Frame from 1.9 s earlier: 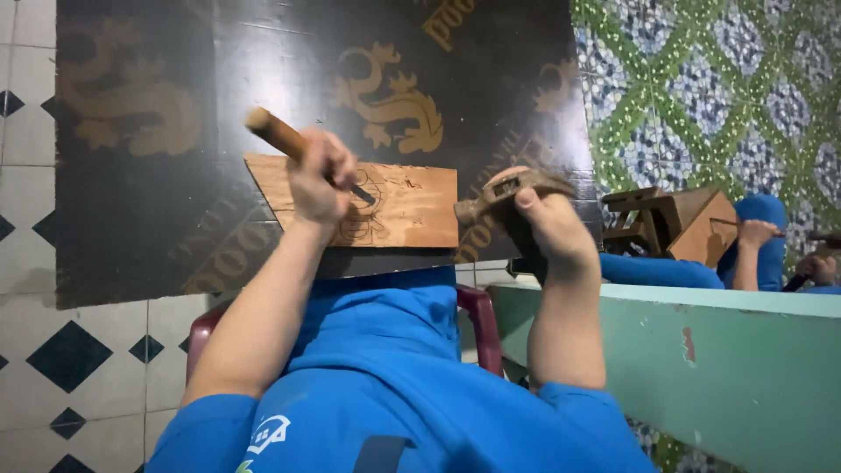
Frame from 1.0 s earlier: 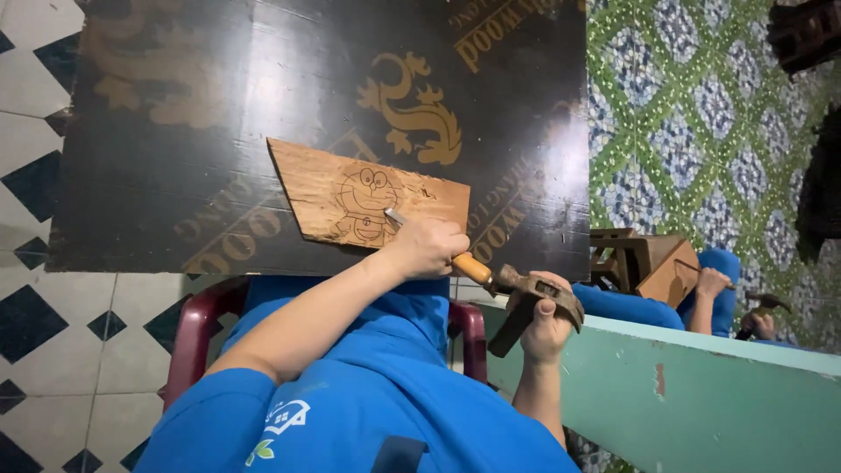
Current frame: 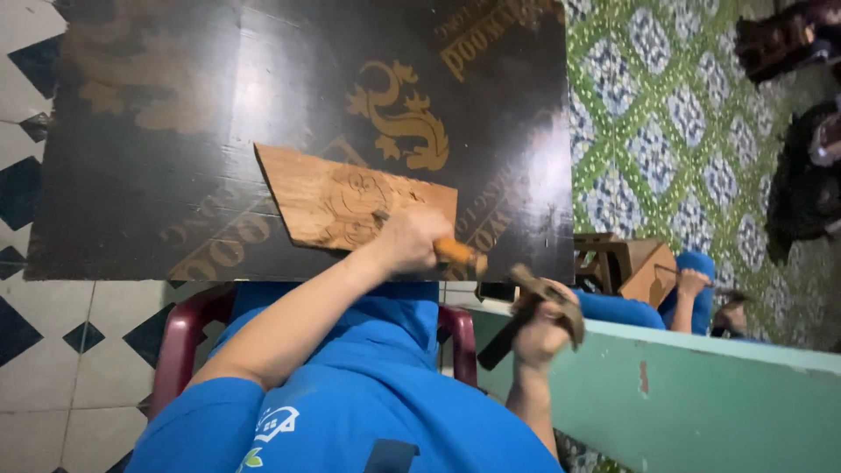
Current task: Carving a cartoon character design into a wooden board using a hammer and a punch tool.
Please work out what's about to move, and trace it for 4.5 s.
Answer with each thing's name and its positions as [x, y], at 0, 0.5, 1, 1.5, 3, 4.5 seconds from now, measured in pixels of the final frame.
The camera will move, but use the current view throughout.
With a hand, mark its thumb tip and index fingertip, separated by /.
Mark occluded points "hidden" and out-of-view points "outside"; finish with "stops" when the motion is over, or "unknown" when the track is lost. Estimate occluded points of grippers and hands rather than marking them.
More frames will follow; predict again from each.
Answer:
wooden-handled chisel: [434, 242] [348, 161] [373, 172] [366, 172] [379, 174] [349, 176]
claw hammer: [528, 313] [529, 307] [531, 307] [516, 309] [476, 94] [496, 221]
left hand: [456, 256]/[448, 247] [357, 141]/[380, 163] [400, 182]/[392, 176] [387, 187]/[384, 179] [396, 190]/[380, 196] [369, 184]/[364, 175]
right hand: [558, 299]/[546, 280] [562, 294]/[528, 283] [554, 292]/[532, 273] [529, 287]/[507, 269] [423, 134]/[423, 110] [475, 217]/[484, 252]

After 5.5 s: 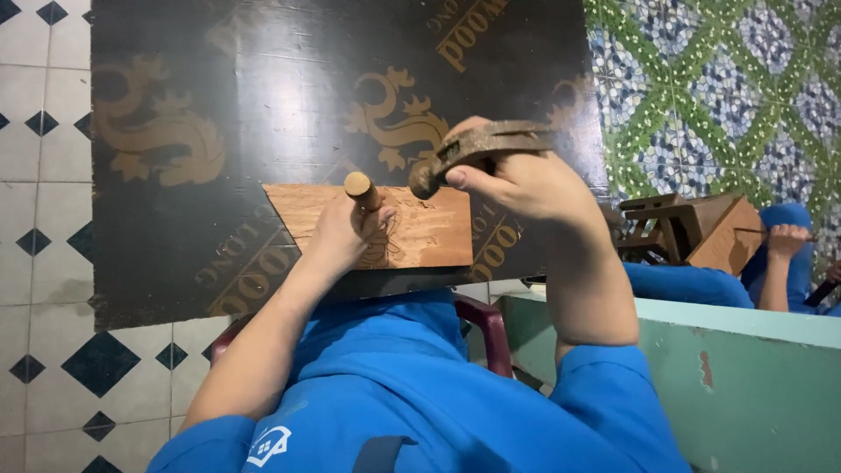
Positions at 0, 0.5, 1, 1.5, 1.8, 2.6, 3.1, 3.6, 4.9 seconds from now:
wooden-handled chisel: [369, 200] [353, 194] [363, 200] [366, 196] [368, 196] [315, 184] [419, 254] [452, 237] [461, 219]
claw hammer: [484, 150] [484, 148] [482, 151] [476, 141] [437, 96] [516, 198] [528, 250] [555, 262] [585, 239]
left hand: [393, 217]/[383, 209] [380, 201]/[373, 196] [386, 212]/[377, 204] [393, 206]/[384, 209] [389, 205]/[380, 214] [335, 181]/[343, 184] [421, 242]/[425, 245] [467, 247]/[465, 235] [470, 231]/[467, 216]
right hand: [444, 172]/[448, 161] [441, 168]/[458, 171] [439, 170]/[458, 177] [434, 157]/[435, 139] [383, 135]/[387, 82] [503, 188]/[490, 184] [525, 232]/[515, 235] [557, 241]/[544, 237] [592, 226]/[585, 207]

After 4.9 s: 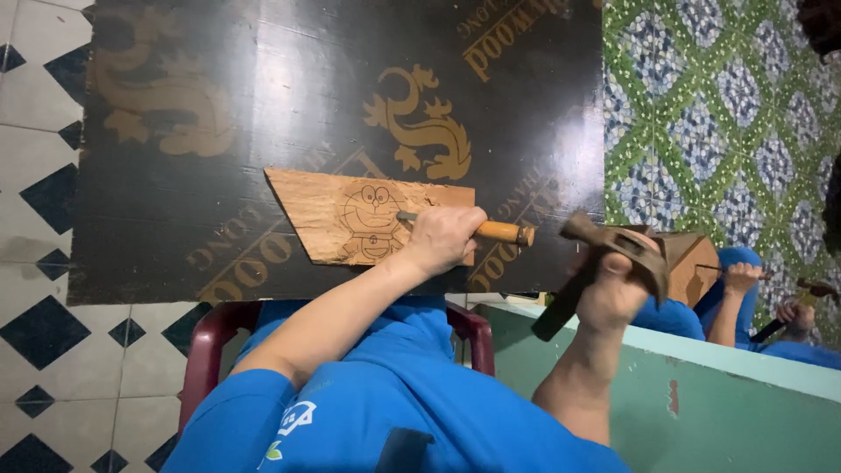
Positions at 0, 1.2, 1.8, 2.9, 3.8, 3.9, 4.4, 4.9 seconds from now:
wooden-handled chisel: [467, 227] [396, 165] [391, 170] [414, 195] [362, 161] [368, 165] [368, 183] [442, 279]
claw hammer: [594, 265] [573, 271] [564, 248] [550, 115] [530, 276] [530, 273] [553, 221] [568, 290]
left hand: [473, 240]/[474, 226] [410, 171]/[412, 171] [410, 179]/[406, 182] [431, 205]/[420, 192] [352, 158]/[379, 164] [360, 164]/[385, 170] [372, 193]/[390, 194] [459, 316]/[447, 281]
right hand: [605, 254]/[595, 234] [611, 264]/[582, 248] [579, 241]/[555, 220] [493, 149]/[505, 122] [535, 272]/[516, 265] [530, 269]/[511, 262] [522, 226]/[518, 185] [607, 287]/[567, 253]

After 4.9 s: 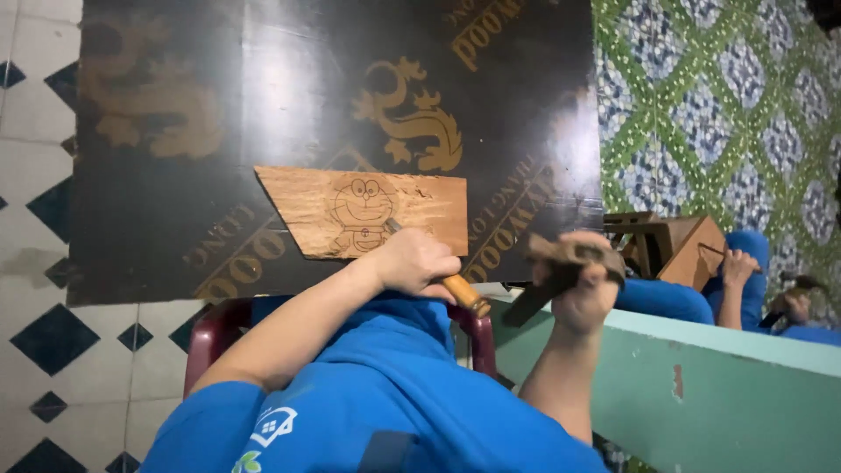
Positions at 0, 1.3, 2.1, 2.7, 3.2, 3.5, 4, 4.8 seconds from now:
wooden-handled chisel: [438, 269] [444, 254] [456, 235] [452, 231] [461, 262] [364, 167] [366, 172] [379, 178]
claw hammer: [561, 273] [540, 313] [551, 306] [559, 280] [562, 285] [566, 296] [543, 290] [555, 186]
left hand: [456, 306]/[443, 272] [468, 288]/[453, 258] [484, 258]/[462, 235] [484, 253]/[460, 233] [479, 284]/[468, 258] [364, 178]/[384, 183] [360, 182]/[390, 188] [386, 187]/[391, 193]
right hand: [600, 269]/[560, 237] [558, 316]/[530, 318] [589, 316]/[533, 309] [572, 259]/[560, 246] [600, 263]/[570, 258] [604, 273]/[562, 277] [567, 274]/[542, 263] [544, 185]/[523, 159]

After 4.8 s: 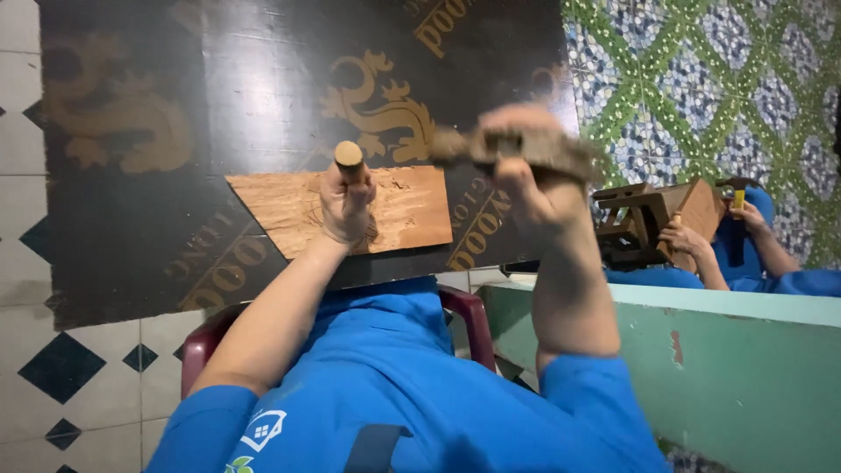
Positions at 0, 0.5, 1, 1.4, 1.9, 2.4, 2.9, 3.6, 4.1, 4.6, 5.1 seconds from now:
wooden-handled chisel: [352, 172] [363, 179] [300, 154] [322, 158] [292, 178] [328, 166] [346, 191] [337, 215] [261, 186] [262, 252] [228, 223]
claw hammer: [515, 158] [453, 104] [522, 224] [518, 237] [517, 255] [515, 260] [481, 242] [446, 244] [439, 215] [454, 205] [465, 236]
left hand: [359, 181]/[367, 187] [370, 188]/[370, 195] [264, 143]/[308, 147] [308, 162]/[341, 163] [251, 157]/[301, 176] [308, 169]/[342, 160] [341, 203]/[360, 181] [330, 202]/[360, 212] [294, 190]/[278, 195] [285, 268]/[269, 255] [247, 241]/[236, 213]
right hand: [502, 157]/[483, 135] [347, 119]/[390, 140] [532, 192]/[506, 194] [524, 223]/[503, 224] [533, 219]/[501, 220] [529, 233]/[499, 231] [445, 243]/[455, 237] [425, 237]/[432, 230] [408, 210]/[418, 199] [428, 184]/[442, 172] [439, 233]/[450, 227]

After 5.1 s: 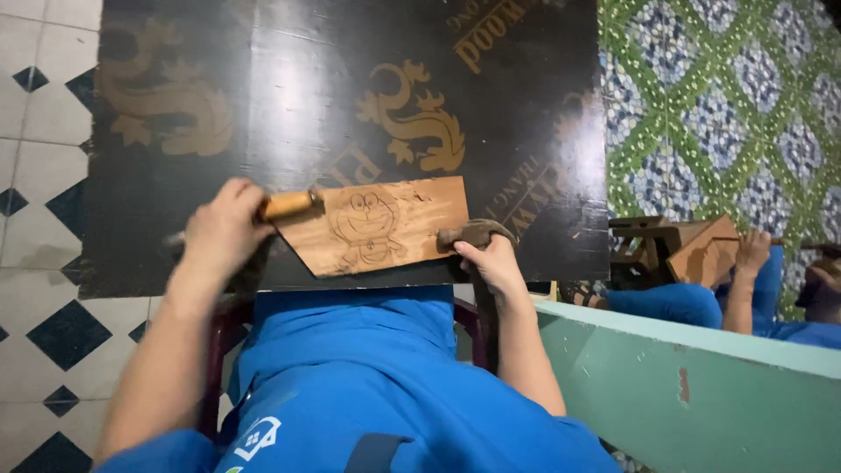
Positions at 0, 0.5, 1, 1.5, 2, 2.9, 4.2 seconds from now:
wooden-handled chisel: [252, 214] [357, 213] [449, 242] [450, 239] [451, 239] [449, 234] [454, 226]
claw hammer: [480, 252] [499, 265] [547, 289] [548, 297] [550, 296] [549, 295] [555, 291]
left hand: [268, 234]/[262, 205] [380, 221]/[377, 206] [475, 268]/[480, 245] [476, 263]/[479, 240] [475, 261]/[480, 239] [475, 258]/[479, 235] [476, 246]/[479, 221]
right hand: [455, 247]/[466, 241] [469, 260]/[489, 289] [532, 257]/[529, 283] [557, 272]/[557, 261] [558, 273]/[559, 259] [562, 274]/[567, 266] [564, 271]/[560, 256]

